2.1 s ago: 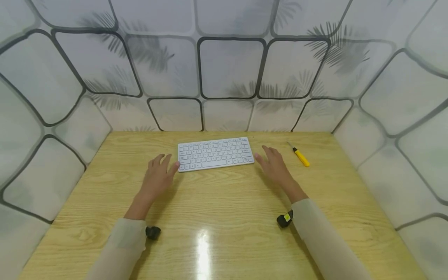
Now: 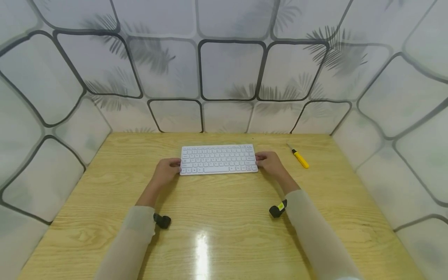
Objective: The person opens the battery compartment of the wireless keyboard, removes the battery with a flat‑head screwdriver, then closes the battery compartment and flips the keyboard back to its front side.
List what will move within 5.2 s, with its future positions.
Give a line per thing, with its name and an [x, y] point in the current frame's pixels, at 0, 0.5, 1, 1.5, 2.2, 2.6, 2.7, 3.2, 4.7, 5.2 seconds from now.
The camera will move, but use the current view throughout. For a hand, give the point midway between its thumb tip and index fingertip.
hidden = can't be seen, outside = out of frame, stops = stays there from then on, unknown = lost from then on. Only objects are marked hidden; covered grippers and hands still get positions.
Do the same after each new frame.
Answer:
white wireless keyboard: [218, 159] [222, 164] [226, 169] [228, 171] [228, 171] [228, 169] [228, 168] [228, 164] [220, 156] [217, 155]
left hand: [181, 164] [184, 167] [187, 171] [189, 174] [189, 174] [188, 175] [189, 177] [194, 179] [241, 161] [247, 153]
right hand: [255, 158] [260, 164] [265, 169] [267, 171] [267, 168] [267, 164] [267, 162] [267, 154] [257, 141] [252, 138]

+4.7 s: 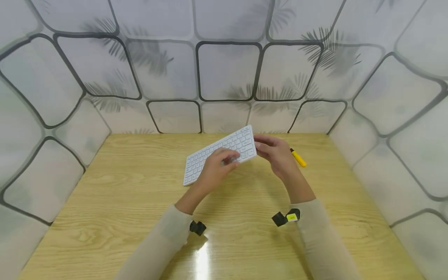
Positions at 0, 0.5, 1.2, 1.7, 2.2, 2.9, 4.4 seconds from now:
white wireless keyboard: [218, 156] [215, 154] [214, 153] [216, 150] [214, 146] [209, 142] [178, 144]
left hand: [239, 160] [245, 152] [245, 148] [241, 143] [233, 138] [217, 134] [161, 124]
right hand: [254, 140] [250, 137] [246, 135] [242, 129] [235, 128] [217, 132] [187, 154]

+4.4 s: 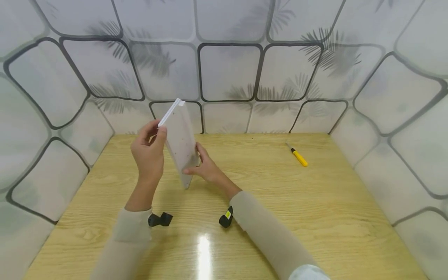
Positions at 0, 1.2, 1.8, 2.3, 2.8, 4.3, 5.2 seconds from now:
white wireless keyboard: [181, 144] [171, 144] [188, 153] [206, 161] [217, 166] [233, 173] [233, 173]
left hand: [164, 124] [141, 127] [153, 145] [169, 158] [179, 166] [194, 185] [194, 186]
right hand: [189, 154] [185, 157] [206, 162] [222, 167] [232, 168] [241, 171] [249, 159]

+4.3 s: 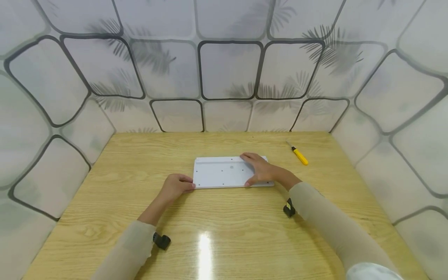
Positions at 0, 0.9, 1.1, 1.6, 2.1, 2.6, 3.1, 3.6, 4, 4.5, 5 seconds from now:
left hand: [194, 184] [194, 184] [194, 184] [203, 170] [228, 158] [244, 157] [253, 156] stops
right hand: [242, 169] [250, 157] [254, 156] [260, 156] stops

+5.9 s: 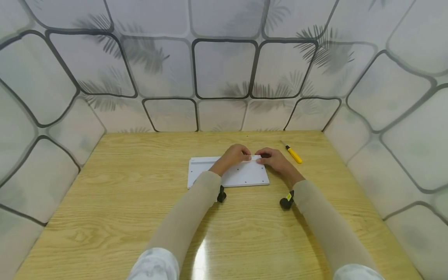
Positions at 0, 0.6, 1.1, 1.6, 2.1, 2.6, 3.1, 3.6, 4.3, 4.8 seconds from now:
small white battery cover: [252, 157] [252, 157] [253, 156] [249, 154] [228, 144] [209, 145] [204, 145] stops
left hand: [250, 156] [251, 156] [250, 155] [247, 152] [227, 142] [208, 143] [203, 144] [202, 144] [203, 142] [211, 144]

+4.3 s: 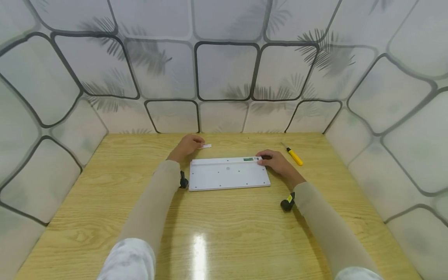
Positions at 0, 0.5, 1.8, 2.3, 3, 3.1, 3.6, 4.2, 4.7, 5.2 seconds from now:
left hand: [204, 143] [212, 146] [243, 159] stops
right hand: [257, 159] [257, 159] [257, 159] [257, 159] [272, 148] [277, 147] [293, 151] [297, 156] stops

